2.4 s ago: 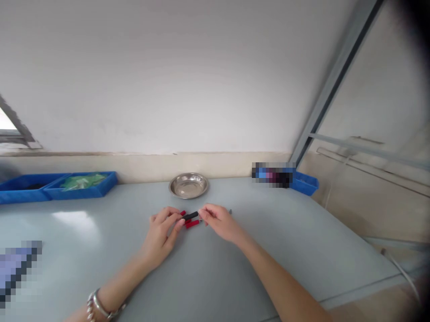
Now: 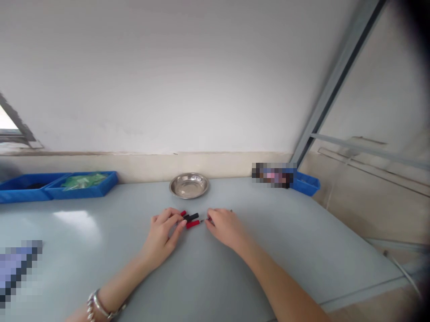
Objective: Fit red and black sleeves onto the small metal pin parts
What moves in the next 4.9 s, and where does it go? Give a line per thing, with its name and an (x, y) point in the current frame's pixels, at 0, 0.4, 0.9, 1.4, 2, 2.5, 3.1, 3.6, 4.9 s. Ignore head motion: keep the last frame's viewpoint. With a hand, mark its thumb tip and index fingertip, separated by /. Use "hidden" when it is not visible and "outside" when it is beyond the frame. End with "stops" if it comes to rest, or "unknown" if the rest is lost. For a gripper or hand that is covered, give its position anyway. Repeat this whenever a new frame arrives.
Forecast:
pen barrel with black sleeve: (191, 217) (192, 220) (191, 231) (191, 234) (185, 231) (185, 227) stops
left hand: (185, 223)/(186, 224) (186, 225)/(187, 226) (187, 235)/(187, 233) (186, 235)/(187, 235) (183, 234)/(184, 233) (183, 234)/(185, 231) (186, 226)/(186, 217) (186, 224)/(186, 222) (186, 224)/(188, 227)
right hand: (208, 220)/(210, 223) (212, 222)/(213, 224) (211, 224)/(210, 222) (210, 224)/(210, 222) (202, 224)/(201, 223) (207, 220)/(204, 224) (204, 221)/(200, 221) (202, 220)/(199, 220) (199, 216)/(203, 227)

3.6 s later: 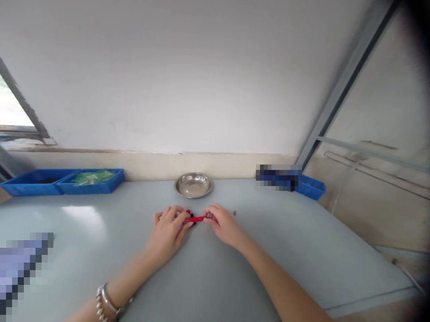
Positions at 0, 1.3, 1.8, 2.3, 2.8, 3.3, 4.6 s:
pen barrel with red sleeve: (195, 219) (194, 219) (193, 217) (195, 219) (194, 220) (194, 218) (192, 233)
left hand: (191, 222)/(190, 220) (191, 223)/(193, 225) (189, 221)/(191, 221) (190, 223)/(193, 220) (191, 221)/(189, 232) (191, 221)/(191, 222) (192, 237)/(186, 240)
right hand: (207, 219)/(203, 219) (204, 215)/(208, 226) (202, 214)/(208, 225) (203, 214)/(210, 226) (202, 214)/(211, 226) (203, 214)/(210, 224) (215, 222)/(219, 227)

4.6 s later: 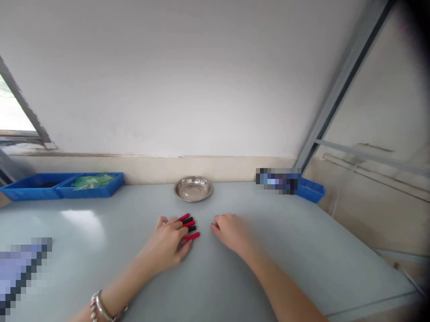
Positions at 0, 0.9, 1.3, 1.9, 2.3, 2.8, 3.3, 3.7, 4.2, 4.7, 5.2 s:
small metal tip: (234, 216) (234, 216) (234, 216) hidden hidden hidden (225, 222) hidden hidden hidden hidden
left hand: (191, 241)/(186, 244) (188, 233)/(190, 230) (189, 233)/(190, 229) (186, 233)/(191, 221) stops
right hand: (214, 226)/(219, 231) (215, 227)/(220, 229) (214, 227)/(221, 229) (215, 224)/(220, 225) (222, 212)/(227, 214) (218, 218)/(224, 218) (225, 211)/(232, 210) (222, 215)/(228, 214) (218, 217)/(222, 218) (219, 213)/(223, 215) (215, 216)/(218, 217)

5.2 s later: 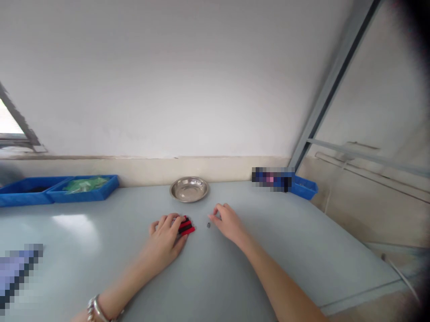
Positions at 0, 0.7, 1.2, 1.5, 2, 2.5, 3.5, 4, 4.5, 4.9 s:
small metal tip: (208, 225) (208, 225) (208, 225) (208, 225) hidden hidden hidden hidden hidden (197, 220)
left hand: (184, 233)/(187, 220) (184, 233)/(187, 228) (184, 234)/(188, 230) (185, 233)/(188, 231) (184, 234)/(188, 234) (184, 236)/(188, 233) (184, 234)/(190, 230) (184, 233)/(190, 234) (182, 225)/(183, 230) (181, 219)/(176, 222)
right hand: (211, 216)/(214, 217) (212, 216)/(215, 217) (211, 220)/(213, 219) (211, 222)/(211, 221) (210, 225)/(211, 222) (210, 226)/(210, 224) (211, 226)/(209, 224) (212, 224)/(209, 222) (211, 218)/(208, 215) (196, 222)/(197, 221)

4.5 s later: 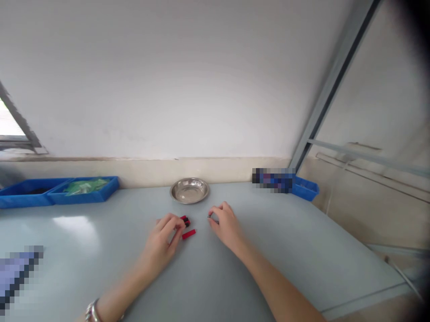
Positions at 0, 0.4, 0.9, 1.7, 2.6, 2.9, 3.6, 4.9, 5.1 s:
pen barrel with black sleeve: (186, 220) (186, 220) (186, 220) (180, 218) (178, 216) (181, 220) (180, 219) (180, 217) (183, 216)
pen barrel with red sleeve: (183, 217) (183, 217) (183, 217) (178, 214) (174, 209) (176, 212) (181, 213) stops
left hand: (182, 227)/(184, 232) (182, 221)/(176, 224) (179, 220)/(174, 223) (174, 223)/(175, 221) (174, 219)/(176, 215) (176, 221)/(178, 221) (174, 224)/(175, 221) (174, 220)/(174, 221) (177, 220)/(177, 220)
right hand: (212, 220)/(209, 217) (196, 223)/(197, 223) (197, 221)/(198, 223) (199, 218)/(202, 220) stops

